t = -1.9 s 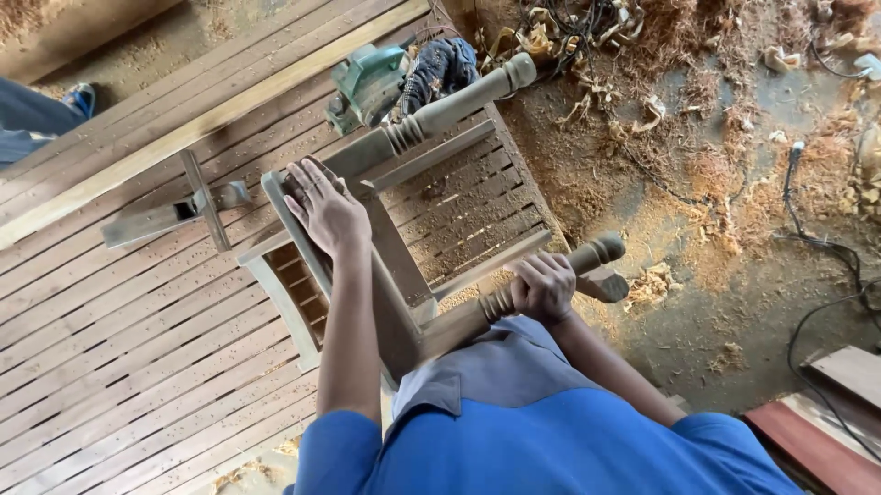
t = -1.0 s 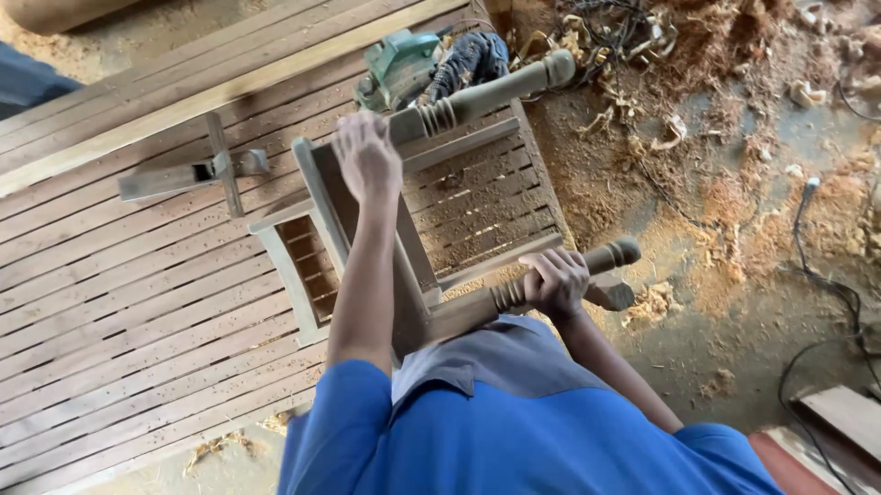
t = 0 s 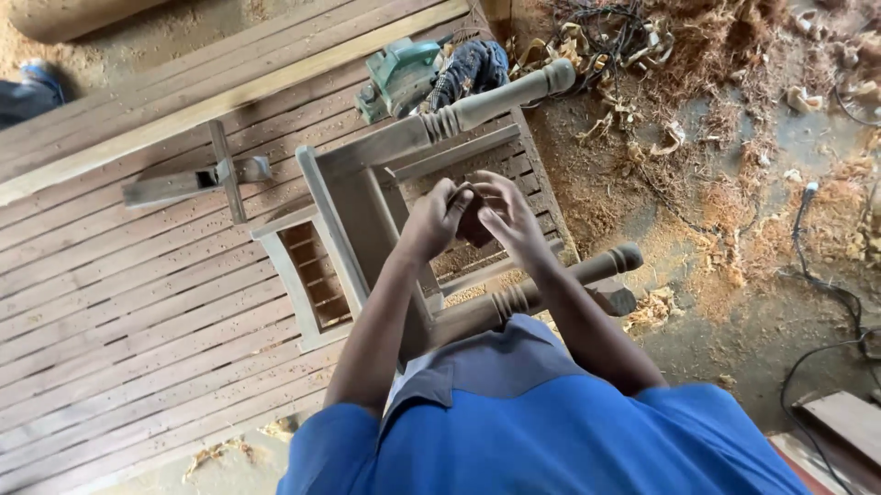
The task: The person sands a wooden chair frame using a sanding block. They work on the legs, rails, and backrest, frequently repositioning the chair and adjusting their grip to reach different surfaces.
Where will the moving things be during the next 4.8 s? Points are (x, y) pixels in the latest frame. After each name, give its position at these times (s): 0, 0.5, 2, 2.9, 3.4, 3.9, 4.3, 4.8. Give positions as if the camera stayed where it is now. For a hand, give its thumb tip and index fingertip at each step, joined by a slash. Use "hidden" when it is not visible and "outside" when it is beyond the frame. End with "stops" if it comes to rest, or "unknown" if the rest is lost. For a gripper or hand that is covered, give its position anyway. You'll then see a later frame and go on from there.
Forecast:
wooden chair frame: (410, 247) (412, 246) (394, 232) (396, 232) (403, 233) (406, 247) (403, 246) (418, 251)
small reddish-brown sanding pad: (472, 217) (434, 99) hidden (397, 113) (425, 157) (435, 122) (413, 107) hidden
left hand: (470, 191)/(460, 203) (391, 142)/(365, 139) (389, 141)/(366, 135) (389, 143)/(367, 138) stops
right hand: (477, 213)/(484, 177) (434, 109)/(443, 102) (422, 95)/(417, 95) (407, 115)/(415, 112) (421, 143)/(426, 145) (432, 109)/(441, 107) (418, 105)/(429, 111) (418, 106)/(425, 112)

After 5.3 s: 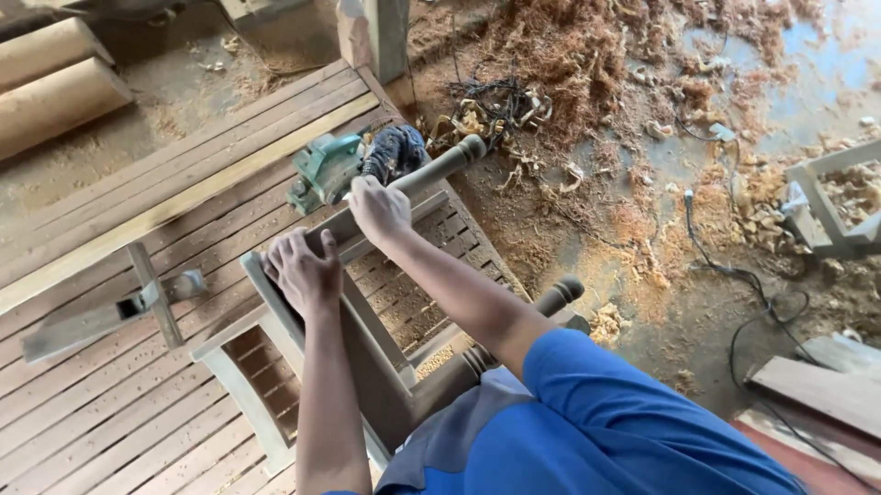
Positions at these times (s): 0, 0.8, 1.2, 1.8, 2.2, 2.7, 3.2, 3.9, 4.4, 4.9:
wooden chair frame: (379, 330) (378, 323) (372, 312) (379, 321) (373, 315) (357, 312) (359, 320) (357, 318) (358, 316) (360, 312)
small reddish-brown sanding pad: hidden hidden hidden (472, 249) hidden hidden hidden (373, 200) hidden hidden
left hand: (326, 236)/(304, 234) (321, 234)/(301, 233) (323, 231)/(302, 230) (390, 215)/(366, 197) (352, 228)/(338, 214) (292, 262)/(254, 256) stops
right hand: (351, 198)/(359, 200) (352, 200)/(357, 203) (351, 200)/(356, 198) (457, 249)/(457, 248) (379, 186)/(396, 185) (361, 179)/(373, 181) (355, 181)/(366, 181) (366, 204)/(373, 200) (353, 186)/(366, 188) (362, 188)/(370, 190)

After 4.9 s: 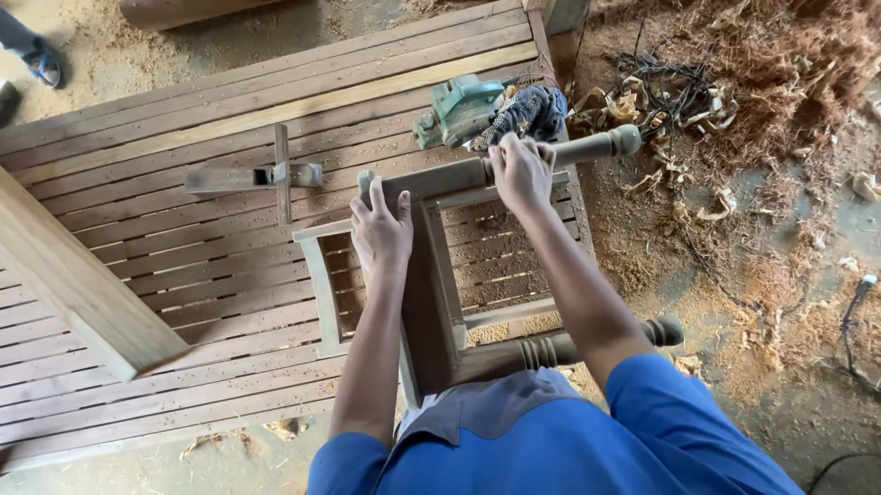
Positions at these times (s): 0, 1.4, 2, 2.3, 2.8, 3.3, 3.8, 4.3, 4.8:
wooden chair frame: (443, 267) (450, 269) (456, 263) (458, 258) (465, 263) (461, 265) (461, 266) stops
right hand: (492, 148)/(499, 154) (492, 142)/(498, 146) (494, 146)/(489, 143) (485, 137)/(486, 145) (490, 141)/(486, 149) (488, 139)/(483, 136) (496, 138)/(489, 118) (528, 135)/(524, 127) (508, 145)/(503, 132)

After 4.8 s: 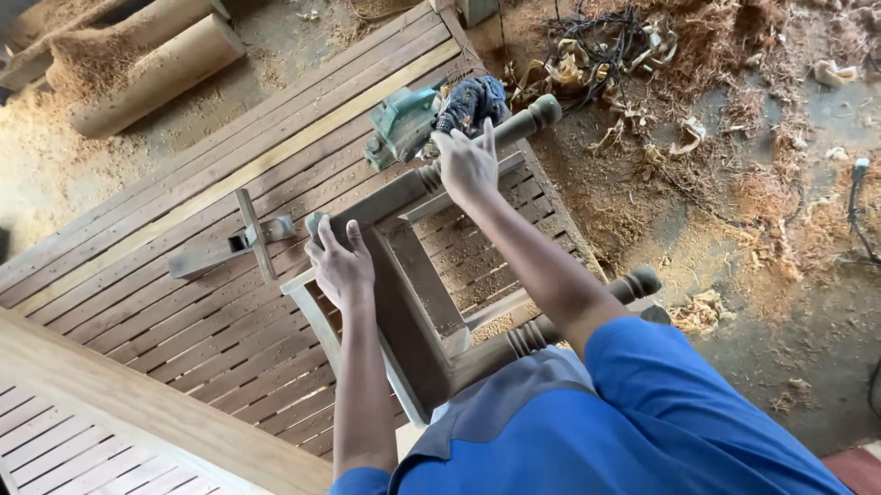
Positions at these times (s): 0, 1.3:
wooden chair frame: (431, 282) (411, 275)
right hand: (439, 147)/(432, 136) (436, 127)/(433, 127)

